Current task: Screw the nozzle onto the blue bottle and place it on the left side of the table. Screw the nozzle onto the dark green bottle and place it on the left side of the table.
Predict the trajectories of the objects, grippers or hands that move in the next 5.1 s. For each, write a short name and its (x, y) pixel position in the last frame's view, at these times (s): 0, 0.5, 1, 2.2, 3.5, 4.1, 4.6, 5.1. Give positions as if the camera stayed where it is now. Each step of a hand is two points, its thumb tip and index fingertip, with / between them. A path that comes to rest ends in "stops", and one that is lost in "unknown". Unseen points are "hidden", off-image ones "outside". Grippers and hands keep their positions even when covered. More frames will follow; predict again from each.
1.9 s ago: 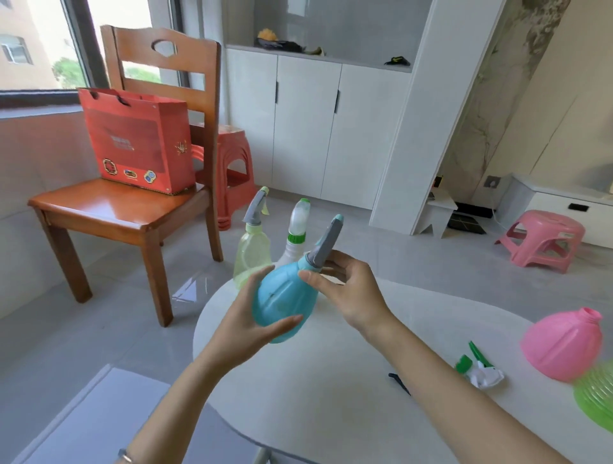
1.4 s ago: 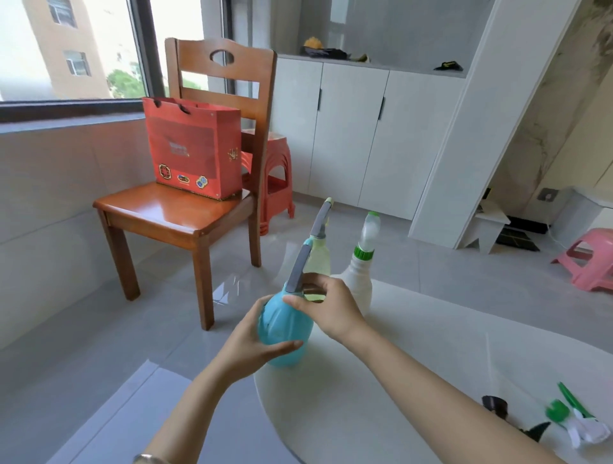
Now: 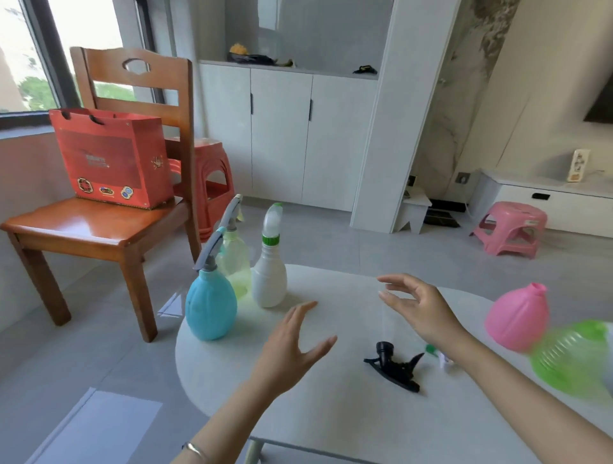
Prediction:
green ribbed bottle: (570, 359) (570, 359) (565, 358) (366, 308) (354, 311) (360, 321) (387, 337) (391, 324)
white and green spray nozzle: (442, 356) (442, 356) (442, 356) (441, 348) (464, 323) (469, 320) (456, 333) (460, 336)
left hand: (335, 336)/(318, 298) (482, 338)/(452, 297) (505, 356)/(477, 318) (388, 325)/(364, 288) (376, 326)/(350, 289) (379, 342)/(357, 298) (401, 348)/(380, 296) (402, 334)/(377, 287)
right hand: (377, 292)/(375, 281) (560, 330)/(592, 295) (555, 346)/(580, 327) (433, 362)/(428, 326) (461, 308)/(459, 311) (463, 307)/(470, 324) (438, 332)/(431, 316) (445, 323)/(434, 321)

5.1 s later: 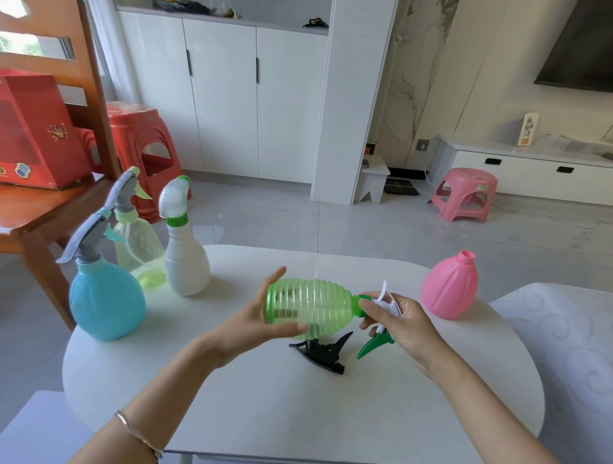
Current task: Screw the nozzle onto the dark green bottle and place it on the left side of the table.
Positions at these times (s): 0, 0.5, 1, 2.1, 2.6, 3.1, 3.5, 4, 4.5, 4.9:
green ribbed bottle: (308, 307) (305, 305) (311, 306) (302, 306) (306, 306) (299, 312) (291, 292) (236, 267) (186, 286) (164, 304)
white and green spray nozzle: (382, 313) (375, 316) (379, 319) (374, 321) (377, 319) (370, 316) (367, 287) (300, 233) (214, 222) (171, 245)
left hand: (309, 321)/(294, 268) (285, 287)/(295, 268) (297, 314)/(293, 271) (295, 306)/(289, 279) (295, 323)/(292, 280) (291, 294)/(290, 288) (284, 276)/(276, 264) (237, 284)/(216, 241) (71, 257)/(8, 227) (118, 300)/(79, 270)
right hand: (359, 303)/(353, 300) (352, 307)/(346, 305) (359, 305)/(352, 308) (355, 289)/(348, 318) (353, 307)/(365, 332) (346, 304)/(354, 313) (345, 292)/(361, 270) (243, 248)/(249, 243) (163, 293)/(188, 254) (138, 323)/(166, 272)

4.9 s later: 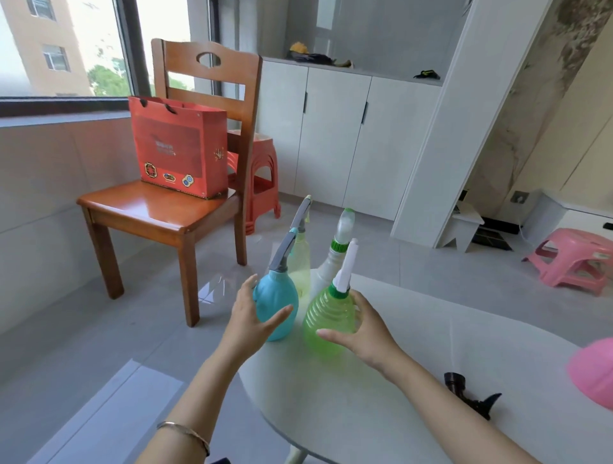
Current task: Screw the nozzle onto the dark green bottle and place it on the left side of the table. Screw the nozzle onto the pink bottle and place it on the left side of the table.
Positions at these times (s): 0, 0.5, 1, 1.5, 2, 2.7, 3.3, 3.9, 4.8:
green ribbed bottle: (330, 320) (318, 323) stops
white and green spray nozzle: (346, 270) (330, 276) stops
pink bottle: (594, 373) (594, 373) (594, 373) (594, 373) (594, 373) (580, 365) (560, 367) (487, 340) (390, 315)
black spray nozzle: (471, 396) (471, 396) (471, 396) (471, 396) (471, 396) (471, 396) (471, 396) (471, 396) (476, 371)
left hand: (292, 308)/(257, 275) (286, 310)/(261, 282) (288, 313)/(257, 279) (304, 278)/(258, 237) (497, 337)/(459, 276) (565, 382)/(531, 340) (549, 369)/(522, 338) (530, 352)/(502, 337) (425, 327)/(398, 309)
right hand: (316, 334)/(332, 292) (305, 337)/(322, 296) (308, 338)/(332, 291) (374, 335)/(401, 277) (572, 365)/outside (593, 370)/outside (573, 374)/outside (569, 346)/(539, 323) (478, 386)/(479, 357)

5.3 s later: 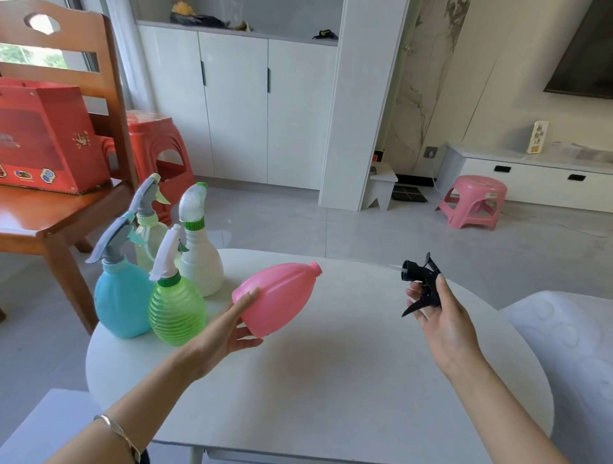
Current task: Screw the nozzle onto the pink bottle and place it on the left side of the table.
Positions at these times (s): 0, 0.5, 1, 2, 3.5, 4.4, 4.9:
pink bottle: (276, 298) (296, 313) (306, 310) (303, 314) (307, 312) (309, 310) (315, 310)
black spray nozzle: (423, 283) (397, 296) (382, 299) (377, 304) (378, 304) (382, 301) (393, 294)
left hand: (260, 293)/(264, 291) (278, 312)/(284, 304) (296, 322)/(300, 306) (278, 287)/(299, 302) (282, 292)/(296, 298) (285, 295)/(293, 286) (295, 298)/(301, 292)
right hand: (438, 276)/(417, 277) (400, 284)/(387, 289) (375, 302)/(365, 289) (369, 303)/(361, 295) (369, 301)/(364, 298) (374, 299)/(366, 295) (383, 292)/(373, 287)

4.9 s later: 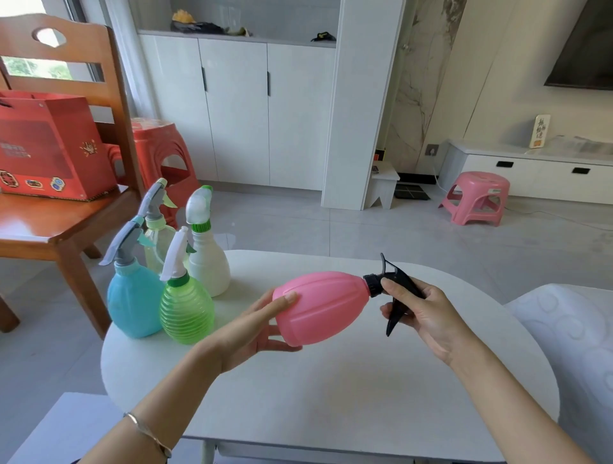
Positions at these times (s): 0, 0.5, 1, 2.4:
pink bottle: (320, 306) (280, 292) (136, 258) (123, 353)
black spray nozzle: (396, 289) (329, 219) (129, 131) (131, 286)
left hand: (300, 294)/(306, 290) (262, 307)/(283, 288) (97, 279)/(130, 229) (112, 368)/(111, 316)
right hand: (386, 286)/(376, 282) (356, 222)/(370, 200) (139, 249)/(164, 204) (130, 366)/(148, 316)

